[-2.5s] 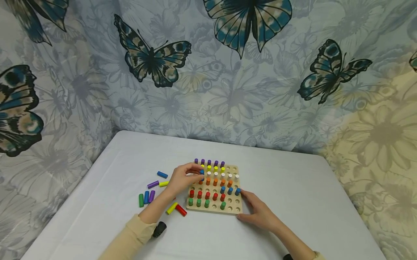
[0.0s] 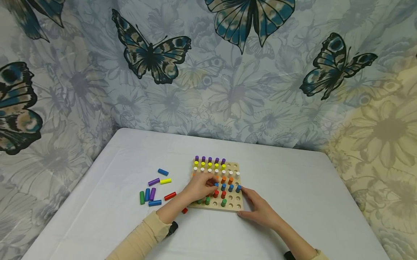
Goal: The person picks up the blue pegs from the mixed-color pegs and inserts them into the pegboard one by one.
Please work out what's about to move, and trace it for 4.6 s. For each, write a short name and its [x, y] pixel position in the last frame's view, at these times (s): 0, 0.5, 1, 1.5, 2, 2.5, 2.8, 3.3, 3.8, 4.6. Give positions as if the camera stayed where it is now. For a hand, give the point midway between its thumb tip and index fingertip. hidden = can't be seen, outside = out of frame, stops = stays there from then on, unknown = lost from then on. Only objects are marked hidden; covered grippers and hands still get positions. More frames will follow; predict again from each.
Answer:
left hand: [224, 186] [223, 185] [218, 181] [206, 174] [189, 169] [177, 169] [173, 170] [172, 173] [172, 175] [179, 174]

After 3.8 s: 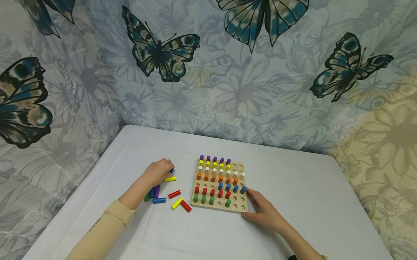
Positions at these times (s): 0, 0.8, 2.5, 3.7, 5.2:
blue peg: [171, 171] [175, 170] [214, 178] [214, 183] [213, 185]
left hand: [177, 173] [184, 173] [220, 179] [222, 185] [218, 182]

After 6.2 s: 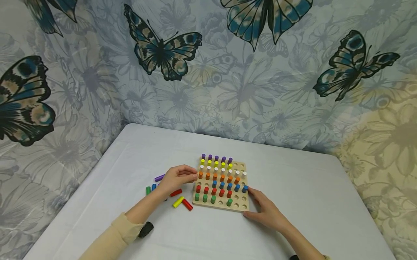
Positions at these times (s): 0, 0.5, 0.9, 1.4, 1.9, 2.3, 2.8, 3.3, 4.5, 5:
blue peg: hidden [160, 199] [160, 199] [160, 199] [161, 197] [162, 198] [162, 198] [166, 197] [187, 181] [201, 175]
left hand: [202, 175] [186, 175] [179, 181] [173, 191] [172, 199] [172, 201] [171, 201] [176, 200] [195, 183] [208, 176]

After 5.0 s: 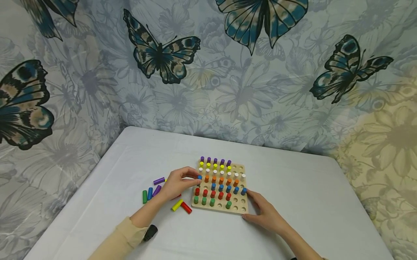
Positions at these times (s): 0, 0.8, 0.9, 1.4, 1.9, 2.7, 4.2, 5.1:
blue peg: [199, 178] [209, 180] [209, 181] [207, 182] [207, 184] stops
left hand: [207, 179] [216, 181] [216, 181] [215, 182] [214, 184] [214, 185] [201, 175] [171, 175]

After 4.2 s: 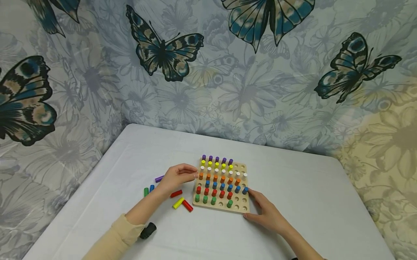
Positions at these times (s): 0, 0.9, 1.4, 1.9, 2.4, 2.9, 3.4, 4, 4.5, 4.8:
blue peg: [152, 188] [152, 188] [152, 188] [152, 188] [152, 190] [153, 190] [153, 188] [157, 185] [162, 182] [168, 178]
left hand: [202, 173] [172, 173] [163, 181] [158, 187] [160, 189] [160, 190] [161, 188] [163, 185] [168, 181] [175, 177]

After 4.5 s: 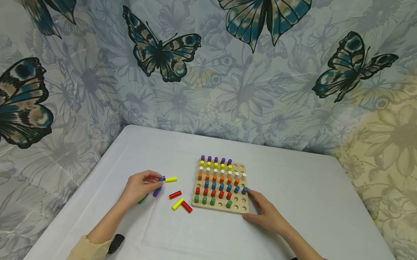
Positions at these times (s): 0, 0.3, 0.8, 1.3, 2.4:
blue peg: [160, 183] [167, 180] [178, 177] [190, 177] [199, 182]
left hand: [167, 182] [173, 178] [185, 175] [197, 176] [206, 182]

